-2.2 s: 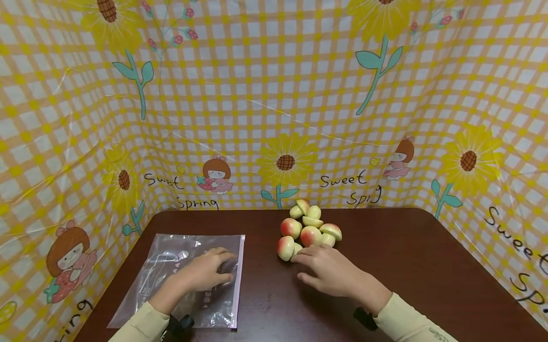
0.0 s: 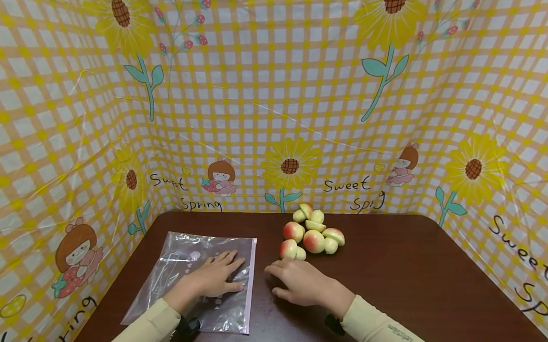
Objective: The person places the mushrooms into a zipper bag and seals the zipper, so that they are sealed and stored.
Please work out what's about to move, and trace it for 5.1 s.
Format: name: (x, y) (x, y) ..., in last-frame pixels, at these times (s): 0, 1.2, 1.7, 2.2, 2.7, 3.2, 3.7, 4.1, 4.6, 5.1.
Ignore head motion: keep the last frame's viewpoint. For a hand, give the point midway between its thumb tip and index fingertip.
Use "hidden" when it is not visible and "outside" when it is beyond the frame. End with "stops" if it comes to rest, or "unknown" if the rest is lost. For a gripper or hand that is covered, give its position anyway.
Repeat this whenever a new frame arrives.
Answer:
right hand: (284, 277) (277, 281) (275, 281) (274, 275) (274, 272) (273, 269) (272, 273) (269, 273) (268, 278) (268, 281)

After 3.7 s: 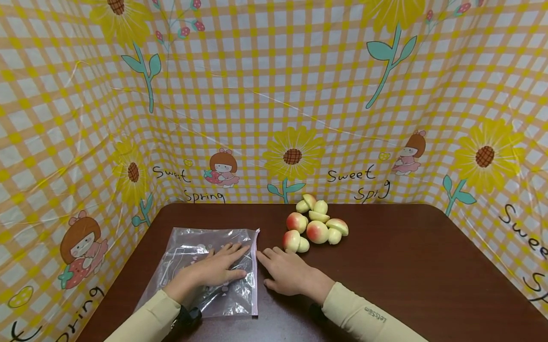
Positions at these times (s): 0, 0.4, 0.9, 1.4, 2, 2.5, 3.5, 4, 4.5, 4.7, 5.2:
right hand: (275, 265) (272, 264) (271, 269) (271, 272) (271, 273) (270, 273) (269, 272) (270, 272) (267, 266) (264, 269) (270, 279)

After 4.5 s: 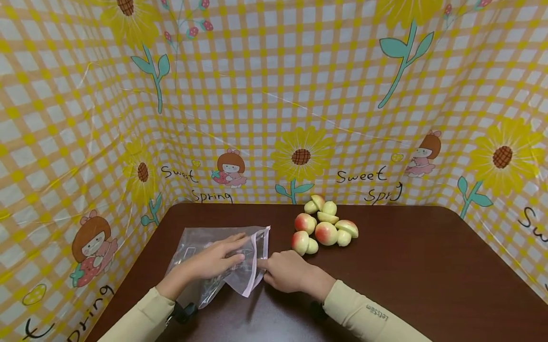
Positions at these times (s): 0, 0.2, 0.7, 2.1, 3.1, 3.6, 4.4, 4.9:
right hand: (275, 268) (272, 271) (278, 281) (273, 289) (278, 285) (278, 283) (287, 260) (298, 247)

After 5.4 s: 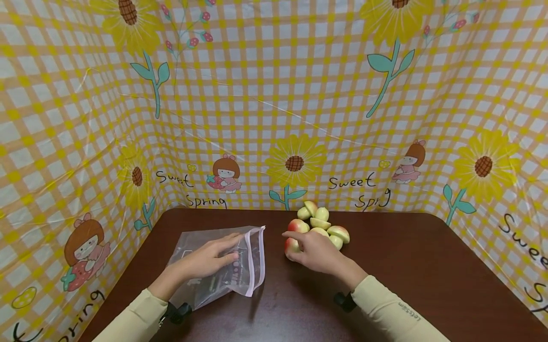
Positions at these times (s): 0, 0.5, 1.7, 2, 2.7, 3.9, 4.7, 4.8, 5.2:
red-capped yellow mushroom: (292, 246) (292, 246) (292, 246) (294, 249) (293, 246) (282, 245) (261, 251) (259, 251) (250, 252)
right hand: (300, 242) (305, 240) (313, 243) (313, 245) (317, 252) (304, 250) (282, 255) (278, 257) (270, 255)

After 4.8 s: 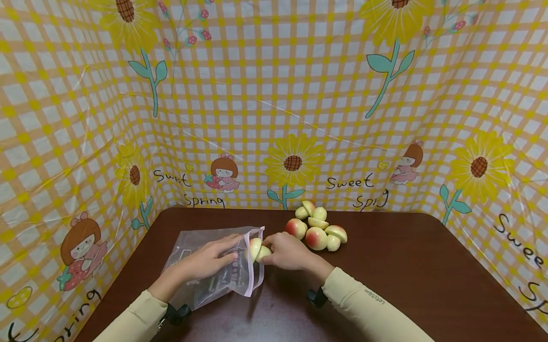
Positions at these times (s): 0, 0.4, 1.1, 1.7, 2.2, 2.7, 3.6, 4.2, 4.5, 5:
red-capped yellow mushroom: (258, 251) (249, 252) (240, 254) (232, 267) stops
right hand: (277, 256) (268, 254) (261, 256) (255, 256) (265, 251) (284, 246) (310, 238) (320, 233) (324, 231) (334, 227)

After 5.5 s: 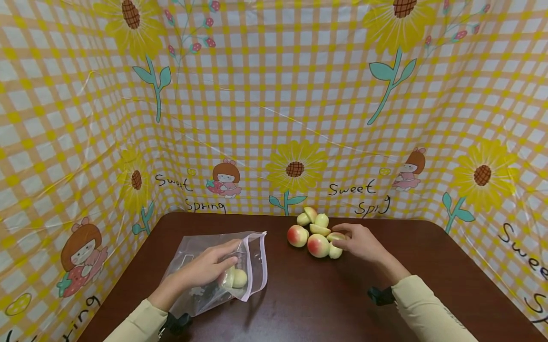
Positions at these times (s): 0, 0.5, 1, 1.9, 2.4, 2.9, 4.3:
right hand: (345, 234) (351, 234) (354, 236) (352, 237) (353, 237) (355, 237) (358, 231)

